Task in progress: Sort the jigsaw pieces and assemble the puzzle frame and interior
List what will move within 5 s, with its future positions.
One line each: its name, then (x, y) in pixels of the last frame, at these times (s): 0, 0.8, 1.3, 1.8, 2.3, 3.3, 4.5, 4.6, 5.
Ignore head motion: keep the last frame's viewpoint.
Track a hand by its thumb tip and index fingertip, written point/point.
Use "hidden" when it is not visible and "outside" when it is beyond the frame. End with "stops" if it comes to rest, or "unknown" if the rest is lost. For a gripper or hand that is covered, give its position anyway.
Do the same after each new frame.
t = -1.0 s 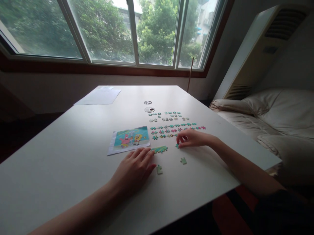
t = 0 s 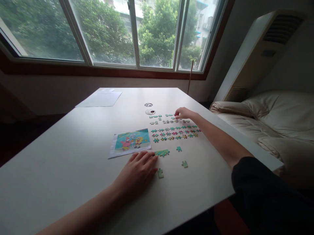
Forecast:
pale green edge jigsaw piece: (177, 118) (177, 123) (187, 144) (190, 147) stops
green edge jigsaw piece: (173, 118) (173, 118) (173, 118) (173, 118) (173, 118) (173, 118) (193, 142) (193, 143) (192, 145)
right hand: (176, 119)/(175, 117) (178, 125)/(176, 124) (188, 147)/(188, 145) (194, 151)/(190, 147) (189, 143)/(189, 141) (173, 121)/(172, 118) (195, 144)/(191, 143) (195, 145)/(191, 144) (191, 147)/(191, 145)

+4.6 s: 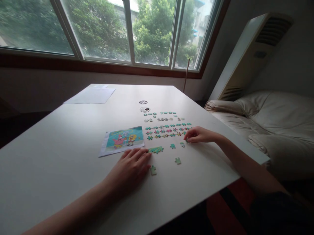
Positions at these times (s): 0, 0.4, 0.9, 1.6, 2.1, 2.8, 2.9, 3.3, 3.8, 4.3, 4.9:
teal corner jigsaw piece: (173, 146) (173, 146) (173, 146) (173, 146) (173, 146) (173, 146) (173, 146) (173, 146) (173, 146) (172, 145) (185, 142)
pale green edge jigsaw piece: (183, 144) (183, 144) (183, 144) (183, 144) (183, 144) (182, 142) (182, 142) (183, 143) (176, 150) stops
green edge jigsaw piece: (186, 140) (186, 142) (186, 142) (185, 141) (186, 141) (185, 141) (184, 141) (185, 142) (179, 149) stops
right hand: (189, 142)/(185, 141) (185, 144)/(185, 142) (185, 142)/(185, 142) (184, 141)/(185, 141) (187, 146)/(185, 142) (182, 142)/(182, 140) (183, 141)/(183, 139) (186, 144)/(183, 141) (179, 153)/(177, 149) (175, 146)/(172, 147) (186, 144)/(184, 142)

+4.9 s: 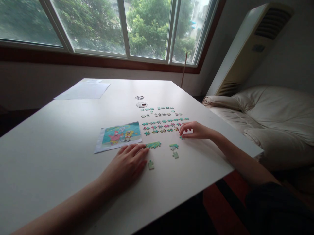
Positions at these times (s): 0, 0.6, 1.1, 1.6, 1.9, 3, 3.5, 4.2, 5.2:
teal corner jigsaw piece: (182, 136) hidden hidden hidden hidden (181, 137) (177, 139) (174, 140) (174, 140)
pale green edge jigsaw piece: (172, 147) (168, 145) (164, 144) (162, 143) stops
green edge jigsaw piece: (176, 146) (172, 145) (167, 143) stops
right hand: (183, 138)/(181, 137) (170, 148)/(169, 144) (165, 147)/(165, 143) (163, 148)/(163, 143) (163, 146)/(163, 142) (184, 140)/(180, 135) (179, 144)/(177, 139) (176, 144)/(174, 140) (176, 144)/(175, 140)

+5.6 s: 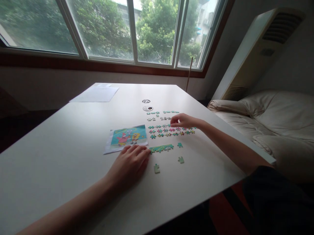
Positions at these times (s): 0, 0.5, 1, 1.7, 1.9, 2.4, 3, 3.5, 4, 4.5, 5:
green-teal edge jigsaw piece: (158, 116) (158, 116) (158, 115) (185, 142) (185, 143) stops
teal edge jigsaw piece: (179, 116) (179, 116) (179, 116) (179, 116) (179, 116) (179, 115) (181, 117) (190, 140) stops
right hand: (172, 127)/(172, 127) (158, 117)/(158, 115) (158, 119)/(159, 116) (186, 145)/(185, 144) (186, 147)/(184, 145) (179, 117)/(179, 115) (180, 120)/(181, 118) (190, 143)/(192, 142) (177, 122)/(178, 122) (164, 115)/(164, 111) (162, 115)/(164, 111)

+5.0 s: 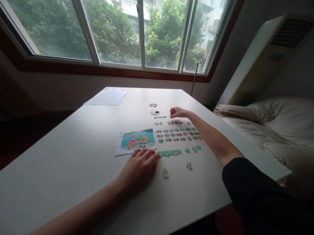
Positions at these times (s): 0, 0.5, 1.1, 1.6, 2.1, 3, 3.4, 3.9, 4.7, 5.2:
green-teal edge jigsaw piece: (194, 149) (194, 149) (194, 149) (195, 148) (194, 148) (184, 150) stops
teal edge jigsaw piece: (171, 116) (204, 145) hidden hidden hidden hidden hidden hidden (204, 146) (204, 146)
right hand: (170, 119)/(171, 115) (205, 148)/(205, 143) (201, 149)/(197, 144) (197, 154)/(193, 148) (196, 151)/(193, 148) (186, 150)/(182, 150) (183, 150)/(180, 150) (184, 151)/(182, 151) (199, 143)/(197, 141) (201, 151)/(197, 148)

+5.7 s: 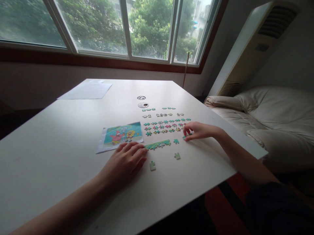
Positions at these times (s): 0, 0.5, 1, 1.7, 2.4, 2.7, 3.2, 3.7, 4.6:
teal edge jigsaw piece: (185, 138) (185, 139) (185, 139) (172, 140) stops
right hand: (186, 141)/(187, 137) (186, 137)/(184, 137) (186, 145)/(185, 139) (174, 141)/(173, 139) (172, 140)/(171, 140) (172, 140)/(171, 139) (171, 142)/(172, 141) (179, 143)/(178, 139) (193, 141)/(190, 135)

